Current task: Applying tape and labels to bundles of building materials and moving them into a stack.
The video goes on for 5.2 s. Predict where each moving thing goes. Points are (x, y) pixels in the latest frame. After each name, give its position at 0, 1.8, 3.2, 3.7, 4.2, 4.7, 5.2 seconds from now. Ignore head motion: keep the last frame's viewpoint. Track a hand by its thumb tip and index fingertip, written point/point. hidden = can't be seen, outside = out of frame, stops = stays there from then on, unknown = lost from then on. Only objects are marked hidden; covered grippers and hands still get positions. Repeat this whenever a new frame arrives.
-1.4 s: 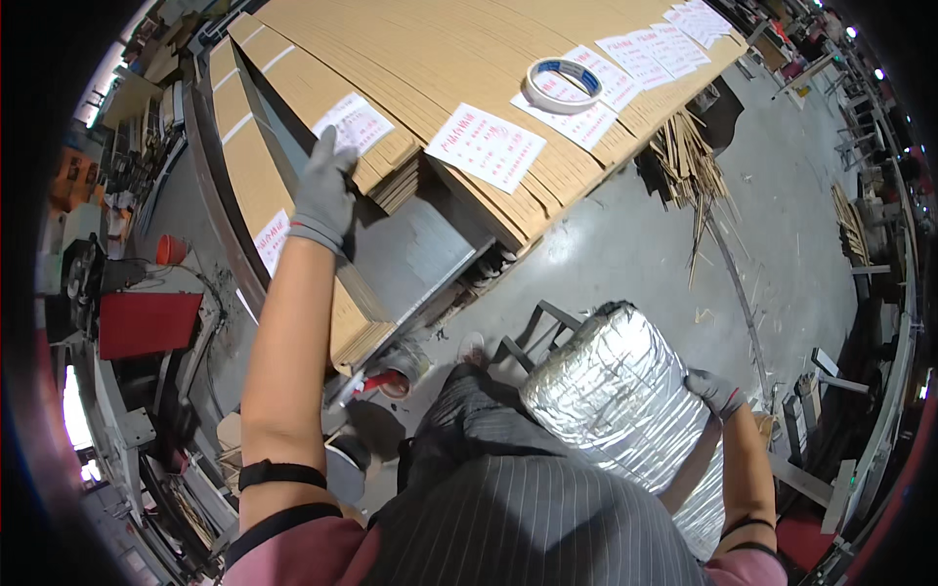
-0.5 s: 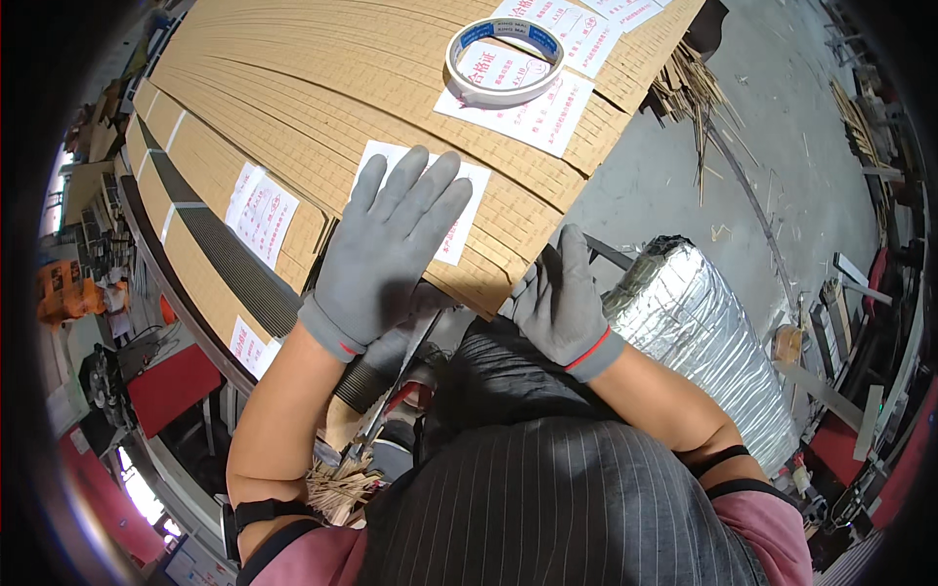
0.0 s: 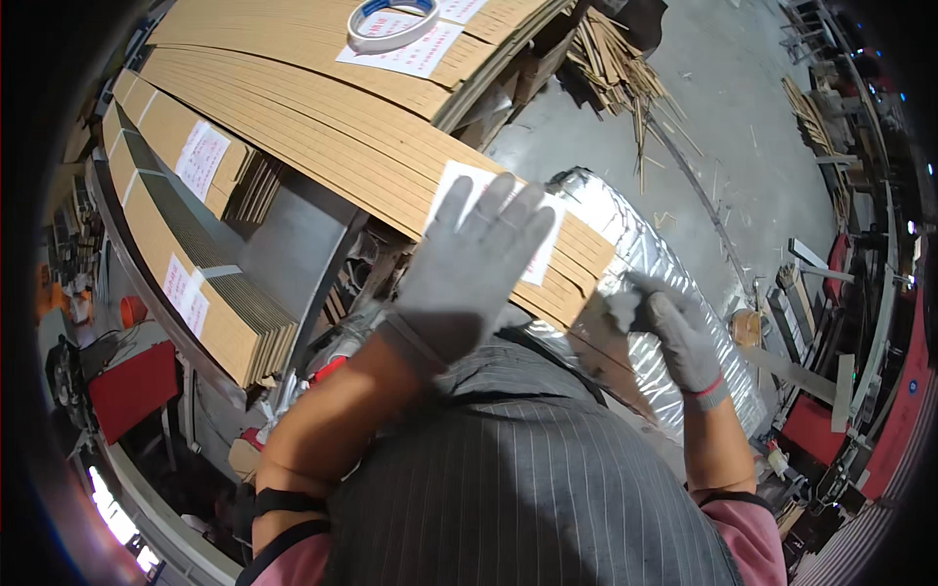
white tape roll with blue core: (393, 22) (394, 1) (458, 223) (553, 201) (539, 176) (506, 253) (474, 329)
labeled bundle of long tan strips: (359, 146) (302, 141) (302, 141) (302, 141) (388, 244) (411, 210) (411, 210)
left hand: (514, 285)/(542, 209) (497, 249)/(482, 169) (464, 262)/(406, 273) (535, 262)/(526, 209) (599, 349)/(606, 319) (481, 297)/(485, 275) (464, 358)/(443, 332)
right hand: (647, 297)/(621, 281) (466, 46)/(457, 42) (463, 239)/(477, 199) (572, 208)/(569, 183) (585, 189)/(577, 179) (538, 195)/(530, 193) (485, 275)/(481, 233)

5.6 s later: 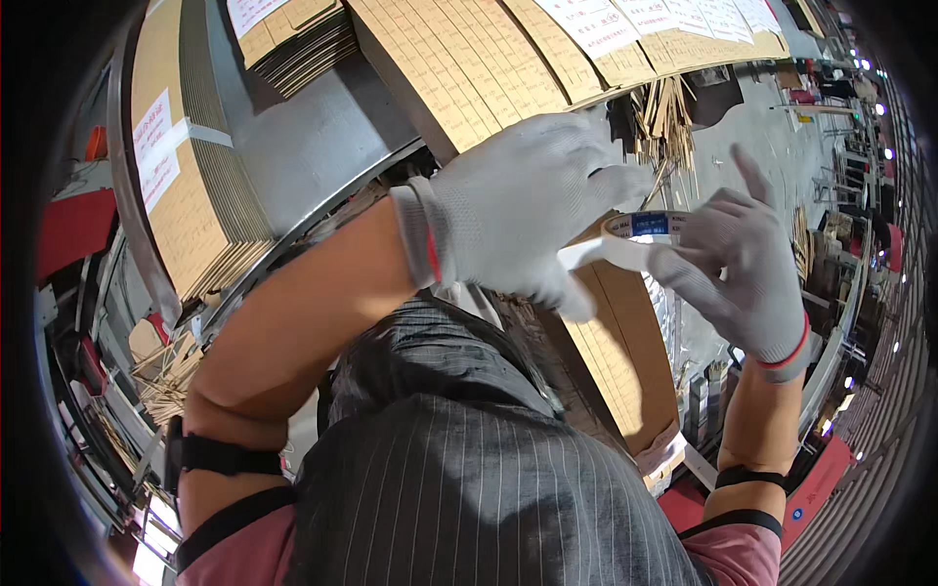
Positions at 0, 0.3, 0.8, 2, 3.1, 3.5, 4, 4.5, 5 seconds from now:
white tape roll with blue core: (649, 242) (659, 209) (603, 376) (673, 248) (525, 250) (489, 252) (679, 239) (712, 135) outside
labeled bundle of long tan strips: (491, 95) (569, 245) (591, 320) (591, 320) (591, 320) (567, 314) (617, 391) (594, 397) (580, 406)
left hand: (584, 290)/(626, 210) (543, 261)/(649, 196) (482, 373)/(455, 362) (625, 291)/(603, 230) (481, 224)/(488, 221) (481, 279)/(473, 264) (650, 290)/(616, 234) (573, 321)/(539, 285) (512, 344)/(517, 285)
right hand: (648, 251)/(663, 240) (638, 212)/(654, 214) (655, 362)/(653, 335) (698, 254)/(673, 226) (579, 181)/(570, 160) (546, 282)/(567, 194) (708, 241)/(685, 213) (676, 150)/(698, 158) (609, 495)/(576, 471)

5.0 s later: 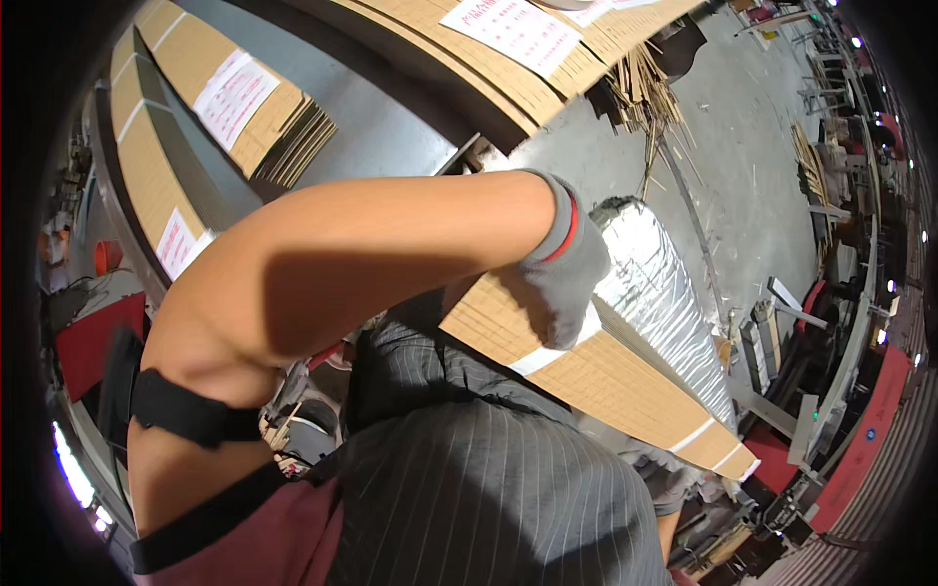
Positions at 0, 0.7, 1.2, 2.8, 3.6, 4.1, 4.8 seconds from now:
white tape roll with blue core: (569, 3) (569, 3) (569, 3) (569, 3) outside (464, 84) (464, 113)
labeled bundle of long tan strips: (623, 388) (580, 538) (480, 501) (359, 83) (175, 79) stops
labeled bundle of long tan strips: (462, 22) (462, 22) (462, 22) (462, 22) (462, 22) outside outside
left hand: (551, 351)/(545, 301) (597, 577)/(654, 500) (534, 508)/(536, 456) (411, 149)/(348, 127) outside (499, 30)/(477, 40) (496, 72)/(495, 69)
right hand: (670, 463)/(637, 448) (617, 480)/(599, 440) (570, 483)/(561, 440) (644, 329)/(665, 282) (693, 224)/(697, 183) (606, 153)/(574, 144) (626, 123)/(542, 86)

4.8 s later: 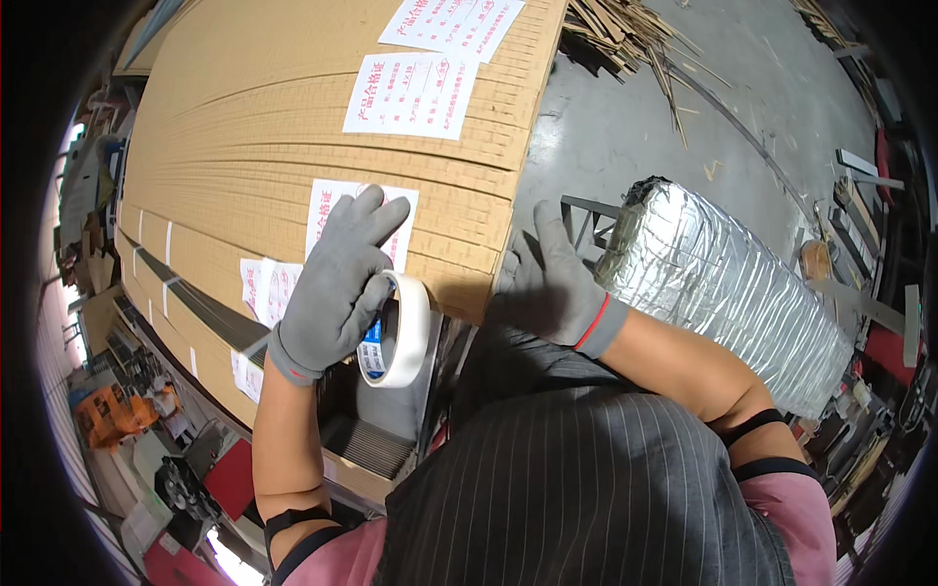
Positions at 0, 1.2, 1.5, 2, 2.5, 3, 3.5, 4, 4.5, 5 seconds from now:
white tape roll with blue core: (391, 330) (641, 397) (638, 399) (675, 401) (735, 212) (672, 300) (602, 377) (666, 238) (650, 166) (635, 257)
labeled bundle of long tan strips: (264, 198) (400, 242) (403, 242) (403, 291) (403, 291) (403, 291) (403, 291) (403, 291) (516, 379) (503, 284)
left hand: (387, 275)/(384, 270) (623, 347)/(623, 338) (621, 347)/(618, 338) (646, 350)/(633, 324) (577, 451)/(569, 451) (584, 300)/(578, 277) (607, 441)/(580, 414) (625, 308)/(605, 256) (728, 400)/(746, 370) (571, 319)/(573, 321)
right hand: (556, 191)/(451, 206) (653, 344)/(693, 313) (648, 348)/(688, 316) (734, 479)/(723, 400) (741, 277)/(750, 264) (591, 336)/(547, 276) (582, 335)/(573, 263) (653, 306)/(706, 248) (661, 192)/(659, 182) (620, 206)/(617, 196)

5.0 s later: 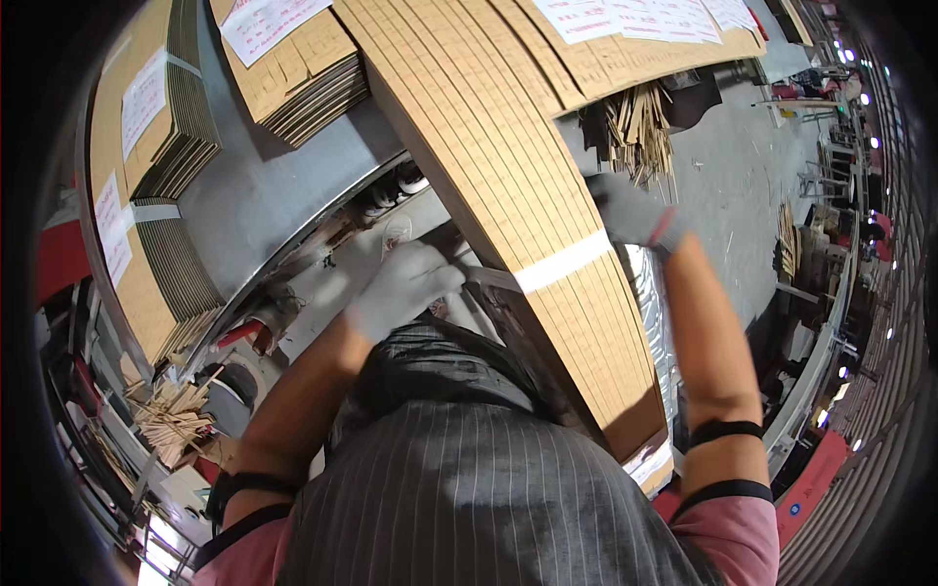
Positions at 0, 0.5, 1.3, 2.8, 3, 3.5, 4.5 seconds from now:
white tape roll with blue core: (574, 304) (442, 372) (648, 248) hidden (591, 206) (598, 233) (617, 333)
labeled bundle of long tan strips: (498, 168) (498, 168) (518, 212) (569, 285) (569, 291) (602, 341) (602, 341)
left hand: (469, 276)/(465, 282) (500, 363)/(465, 310) (612, 369)/(617, 337) (540, 264)/(598, 208) (598, 338)/(620, 308) (455, 275)/(448, 270) (612, 285)/(590, 239)
right hand: (576, 211)/(572, 205) (515, 270)/(538, 204) (654, 248)/(643, 220) (599, 199)/(609, 203) (635, 206)/(625, 199) (602, 189)/(593, 180) (670, 212)/(650, 195)

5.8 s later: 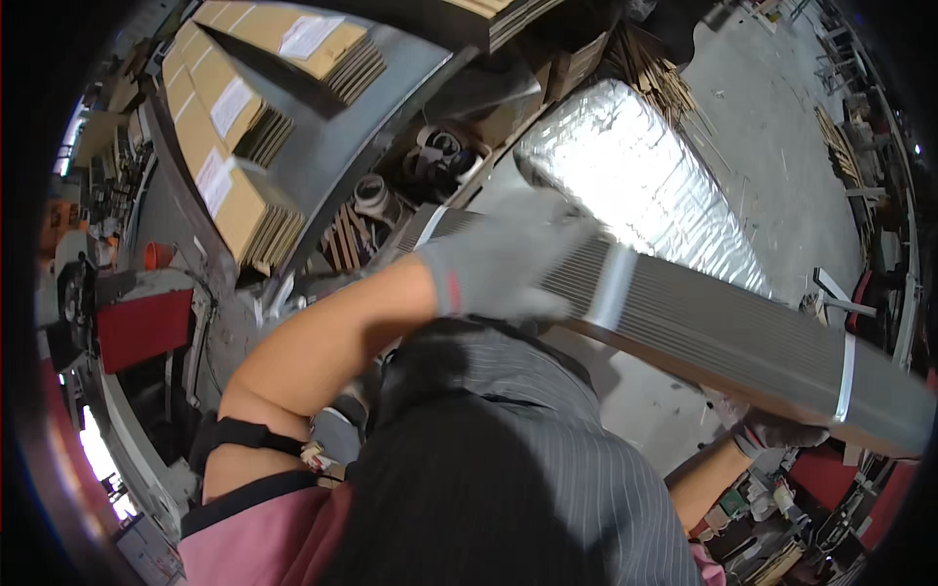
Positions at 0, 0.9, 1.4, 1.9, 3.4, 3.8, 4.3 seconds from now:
labeled bundle of long tan strips: (689, 322) (507, 386) (529, 387) (337, 150) (169, 126) stops
labeled bundle of long tan strips: (286, 32) hidden hidden hidden (275, 6) outside outside
left hand: (567, 303)/(590, 225) (514, 423)/(513, 345) (622, 540)/(671, 485) (511, 401)/(560, 308) (342, 47)/(318, 55) (417, 19)/(366, 22) outside
right hand: (804, 432)/(815, 381) (531, 392)/(548, 351) (735, 419)/(750, 381) (679, 446)/(705, 436) (699, 184)/(692, 184) (696, 132)/(694, 126) (569, 34)/(539, 56)

